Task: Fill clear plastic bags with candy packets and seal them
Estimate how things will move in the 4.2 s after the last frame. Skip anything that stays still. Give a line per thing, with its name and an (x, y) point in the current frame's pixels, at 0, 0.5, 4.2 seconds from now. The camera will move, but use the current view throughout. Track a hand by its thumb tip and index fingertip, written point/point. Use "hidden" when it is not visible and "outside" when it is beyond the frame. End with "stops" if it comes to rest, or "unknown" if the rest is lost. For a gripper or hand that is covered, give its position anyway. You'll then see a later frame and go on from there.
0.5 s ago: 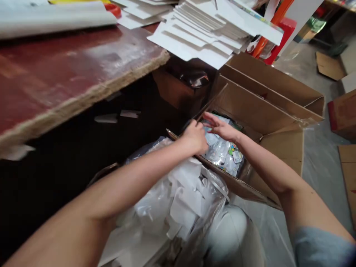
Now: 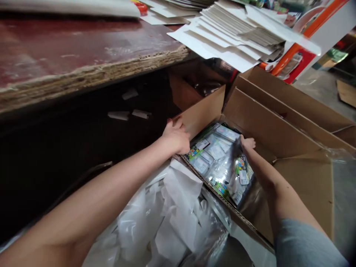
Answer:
open cardboard box: (250, 156) (238, 152) (245, 159)
right hand: (231, 136)/(235, 131) (203, 133)/(203, 129) (214, 130)/(218, 120)

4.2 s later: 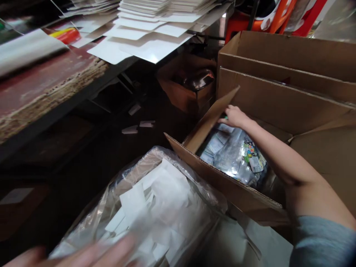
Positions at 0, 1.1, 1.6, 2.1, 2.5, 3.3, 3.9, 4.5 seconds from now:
open cardboard box: (259, 148) (242, 147) (245, 149) (242, 146) stops
large stack of clear printed bags: (233, 152) hidden (225, 156) stops

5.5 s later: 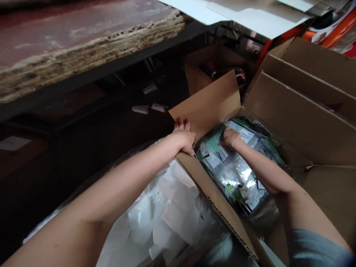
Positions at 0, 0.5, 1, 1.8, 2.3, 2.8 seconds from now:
large stack of clear printed bags: (234, 165) (236, 165) (236, 164) (236, 162) (235, 159) (236, 156)

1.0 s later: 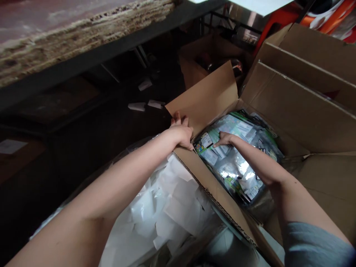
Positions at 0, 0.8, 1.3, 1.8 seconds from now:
large stack of clear printed bags: (236, 158) (236, 155) (235, 153) (236, 150)

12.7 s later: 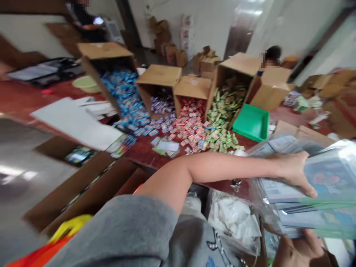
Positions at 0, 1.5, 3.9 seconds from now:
large stack of clear printed bags: (309, 189) (161, 142) (159, 143)
left hand: (317, 200)/(307, 159) (158, 140)/(156, 137) (156, 155)/(158, 157)

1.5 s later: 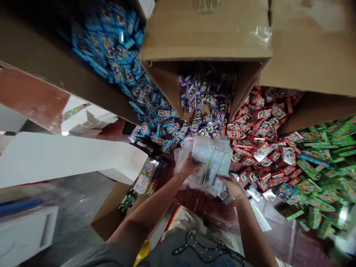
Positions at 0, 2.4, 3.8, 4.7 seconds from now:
small bunch of clear printed bags: hidden (235, 225) (217, 161) (213, 178)
left hand: (205, 165)/(198, 154) (212, 208)/(211, 202) (210, 159)/(206, 153) (193, 213)/(195, 204)
right hand: (217, 175)/(218, 173) (242, 228)/(243, 221) (223, 150)/(233, 145) (245, 213)/(254, 204)

